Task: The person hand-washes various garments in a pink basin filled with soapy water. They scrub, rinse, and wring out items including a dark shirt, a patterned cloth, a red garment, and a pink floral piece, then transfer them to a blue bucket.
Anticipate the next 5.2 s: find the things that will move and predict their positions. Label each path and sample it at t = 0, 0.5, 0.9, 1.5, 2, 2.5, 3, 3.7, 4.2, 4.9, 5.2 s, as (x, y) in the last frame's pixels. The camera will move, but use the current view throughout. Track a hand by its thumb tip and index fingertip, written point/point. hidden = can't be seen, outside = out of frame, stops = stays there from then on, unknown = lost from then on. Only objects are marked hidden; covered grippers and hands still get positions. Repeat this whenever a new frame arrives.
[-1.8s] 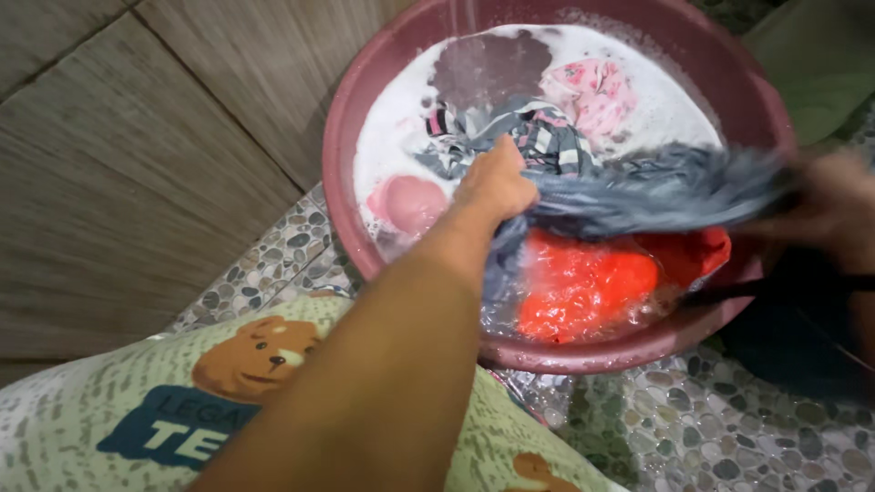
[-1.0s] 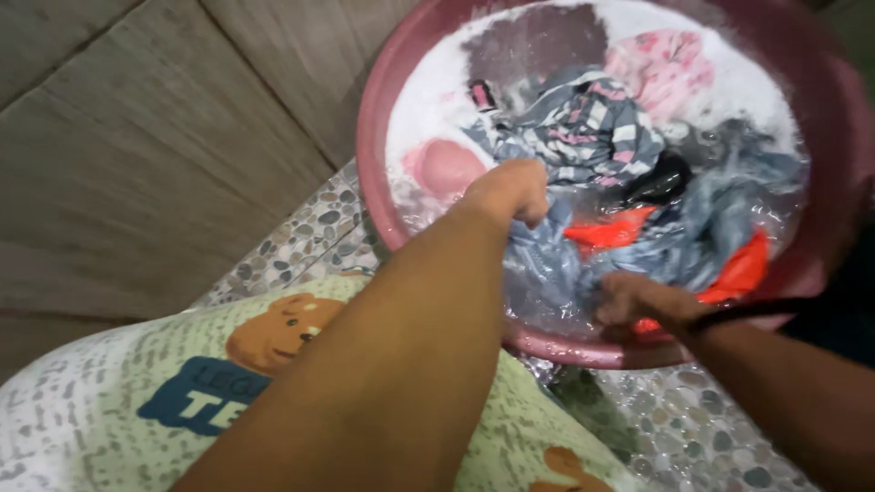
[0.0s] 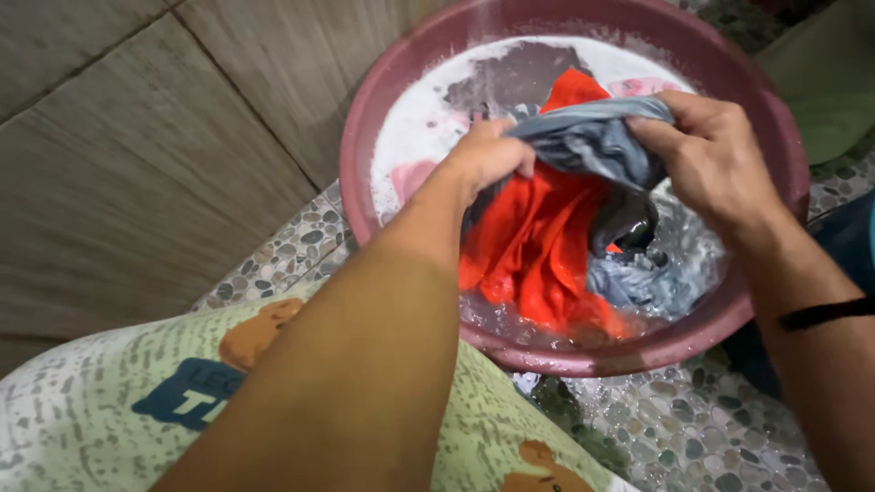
gray-blue garment: (595, 150) (564, 169) (553, 247) (556, 169) (613, 115) (598, 133) (587, 151) (640, 76) (626, 47) (562, 0) (587, 7)
left hand: (523, 169)/(522, 143) (575, 118)/(568, 68) (542, 181)/(525, 174) (538, 217)/(532, 127) (524, 128)/(502, 84) (600, 102)/(602, 30) (623, 82)/(576, 50) (627, 152)/(599, 96) (593, 161)/(592, 120) (612, 68)/(553, 22) (644, 77)/(595, 35)
right hand: (636, 123)/(621, 121) (571, 169)/(561, 157) (594, 321)/(609, 301) (611, 106)/(588, 94) (788, 72)/(761, 32) (540, 192)/(565, 140) (526, 192)/(551, 134) (621, 55)/(598, 51) (606, 24)/(607, 31) (626, 60)/(574, 72) (637, 84)/(610, 93)

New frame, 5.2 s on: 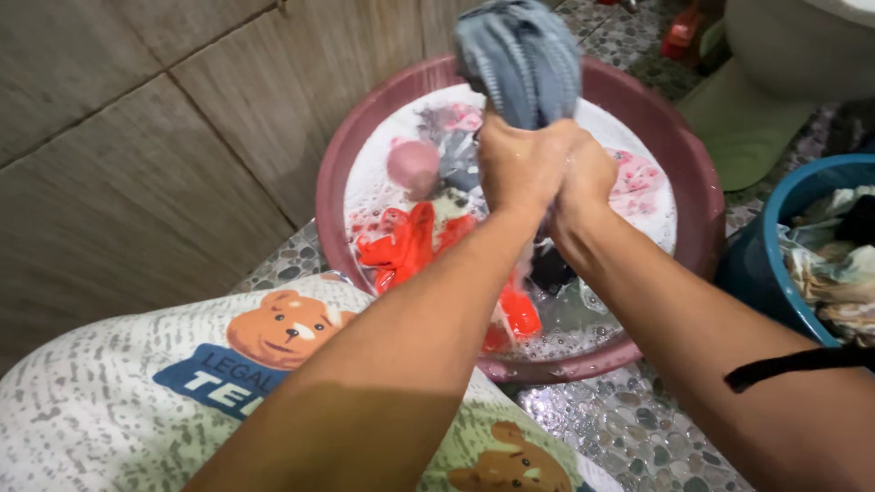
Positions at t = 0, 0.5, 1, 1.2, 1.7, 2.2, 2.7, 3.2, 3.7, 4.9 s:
gray-blue garment: (522, 75) (853, 232) (820, 233) (804, 233) (753, 235) stops
black garment: (551, 268) (551, 268) (555, 263) (552, 284) (549, 215) (543, 247) (508, 282) (543, 236) (558, 273) (547, 251)
left hand: (570, 124)/(533, 94) (647, 188)/(655, 114) (504, 207)/(516, 178) (501, 218)/(507, 189) (510, 222)/(506, 241) (501, 235)/(496, 215) (475, 260)/(465, 244) (484, 256)/(482, 248) (482, 283)/(513, 282) (487, 200)/(476, 175)
right hand: (570, 131)/(551, 138) (782, 193)/(749, 175) (556, 314)/(551, 271) (554, 321)/(561, 322) (632, 145)/(620, 163) (671, 235)/(671, 227) (543, 346)/(541, 309) (612, 217)/(583, 203) (628, 278)/(615, 275) (601, 262)/(599, 240)

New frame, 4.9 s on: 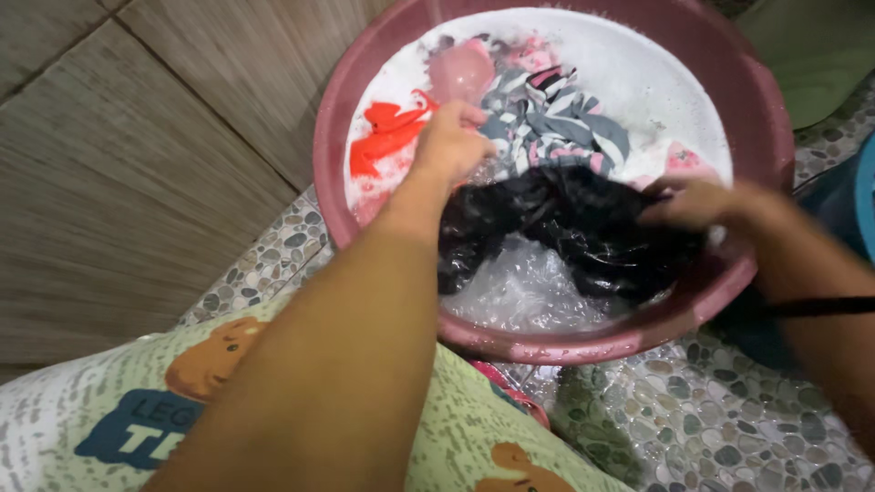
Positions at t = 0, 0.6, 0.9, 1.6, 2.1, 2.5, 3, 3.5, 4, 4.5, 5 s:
black garment: (574, 225) (545, 246) (618, 173) (560, 207) (540, 218) (571, 163) (561, 195) (515, 187) (501, 178) (496, 211) (530, 125)
left hand: (501, 159)/(488, 128) (468, 222)/(461, 208) (502, 205)/(503, 198) (493, 120)/(501, 142) (478, 168)/(463, 163) (514, 164)/(505, 156) (460, 150)/(464, 95) (466, 186)/(479, 128) (473, 203)/(470, 150) (447, 180)/(431, 160) (502, 3)/outside
right hand: (638, 226)/(635, 198) (608, 191)/(570, 194) (763, 70)/(714, 75) (616, 261)/(651, 228) (609, 192)/(598, 200) (624, 91)/(591, 97) (649, 167)/(629, 144) (534, 214)/(559, 186) (555, 241)/(560, 235) (547, 203)/(543, 171) (595, 82)/(629, 8)

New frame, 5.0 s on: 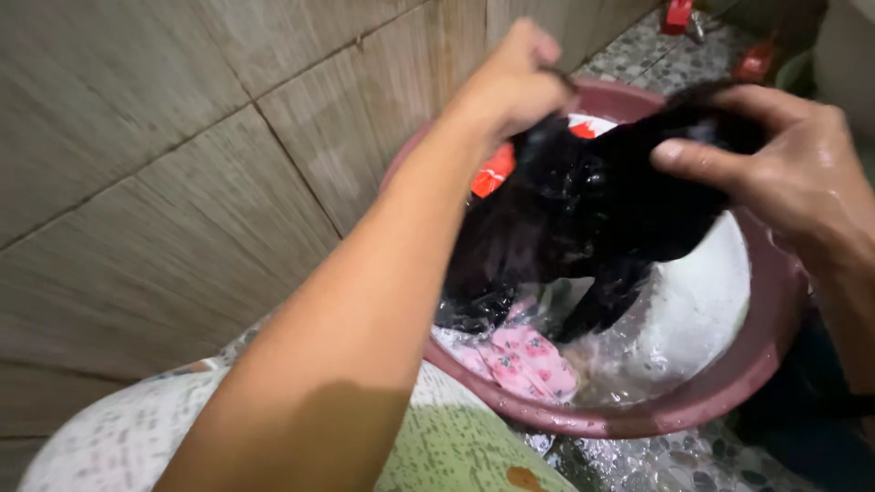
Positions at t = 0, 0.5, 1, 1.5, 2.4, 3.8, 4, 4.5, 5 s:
black garment: (588, 198) (544, 288) (556, 266) (625, 138) (666, 132) (858, 189) outside hidden hidden
gray, white and pink striped garment: (591, 189) (591, 189) (591, 189) (591, 189) (591, 189) (591, 189) (591, 189) (591, 189) (565, 253)
left hand: (570, 103)/(552, 66) (553, 175)/(537, 157) (518, 265)/(502, 189) (539, 184)/(541, 166) (558, 51)/(611, 94) (746, 104)/(774, 152) (762, 93)/(751, 128) (525, 194)/(531, 200) (521, 218)/(517, 226)
right hand: (652, 172)/(679, 117) (594, 344)/(574, 310) (613, 245)/(603, 240) (804, 103)/(780, 96) (787, 89)/(715, 71) outside outside (579, 262)/(572, 226) (560, 333)/(565, 328)

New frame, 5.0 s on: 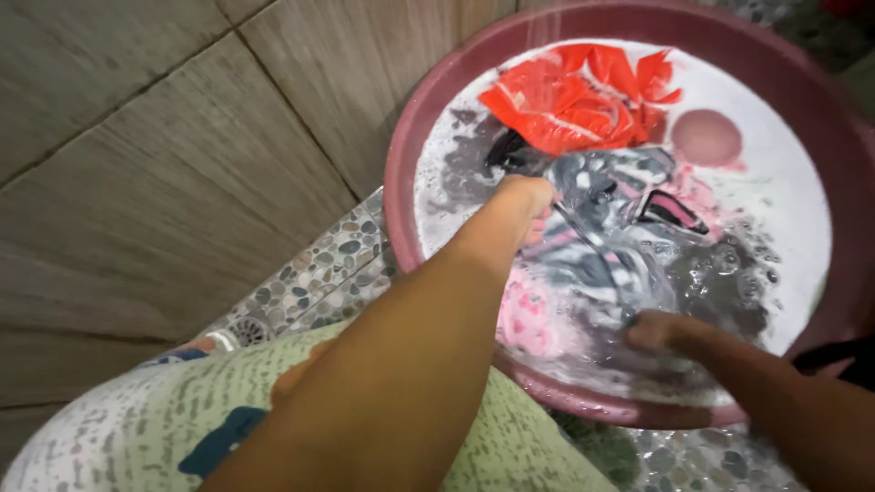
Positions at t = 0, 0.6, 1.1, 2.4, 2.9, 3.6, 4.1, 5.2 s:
gray, white and pink striped garment: (602, 232) (720, 231) (657, 236) (633, 255) (635, 273) (596, 269) (624, 215) (636, 242)
left hand: (555, 194)/(550, 202) (572, 191)/(572, 149) (513, 128)/(505, 106) (551, 152)/(536, 126) (463, 129)/(460, 143) (535, 243)/(540, 224) (567, 152)/(535, 119) (561, 268)/(557, 243)
right hand: (592, 324)/(597, 316) (760, 189)/(724, 165) (820, 208)/(800, 195) (722, 238)/(707, 238) (802, 201)/(793, 190) (598, 322)/(598, 304) (735, 141)/(717, 129) (705, 180)/(653, 176)

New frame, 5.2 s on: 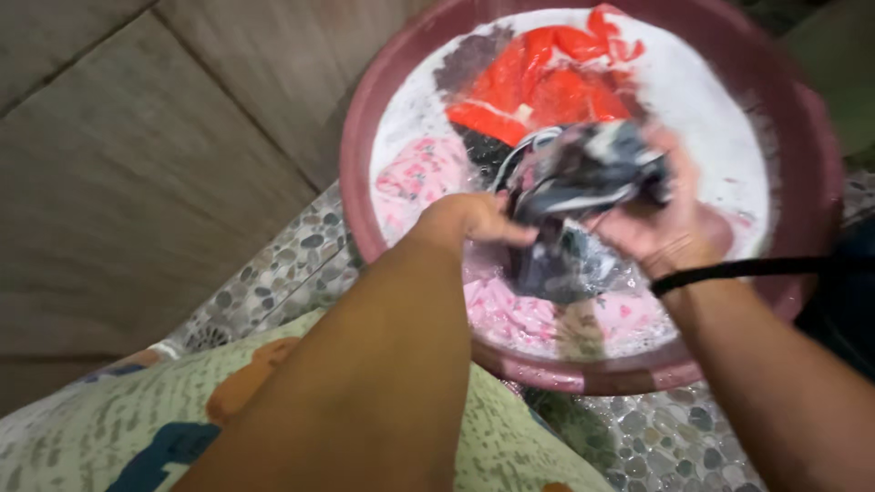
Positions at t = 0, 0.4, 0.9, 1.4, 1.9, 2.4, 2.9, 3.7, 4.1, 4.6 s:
gray, white and pink striped garment: (574, 198) (618, 166) (584, 217) (589, 219) (568, 182) (542, 214) (532, 95) (512, 6) (491, 31) (516, 24)
left hand: (525, 245)/(521, 220) (578, 128)/(560, 108) (629, 119)/(644, 81) (489, 144)/(490, 123) (511, 270)/(528, 236) (486, 167)/(502, 134) (456, 30)/outside outside outside (478, 86)/outside
right hand: (654, 144)/(605, 144) (847, 131)/(823, 112) (591, 204)/(582, 207) (681, 230)/(671, 203) (567, 289)/(554, 254) (602, 176)/(572, 165) (603, 15)/outside outside outside outside

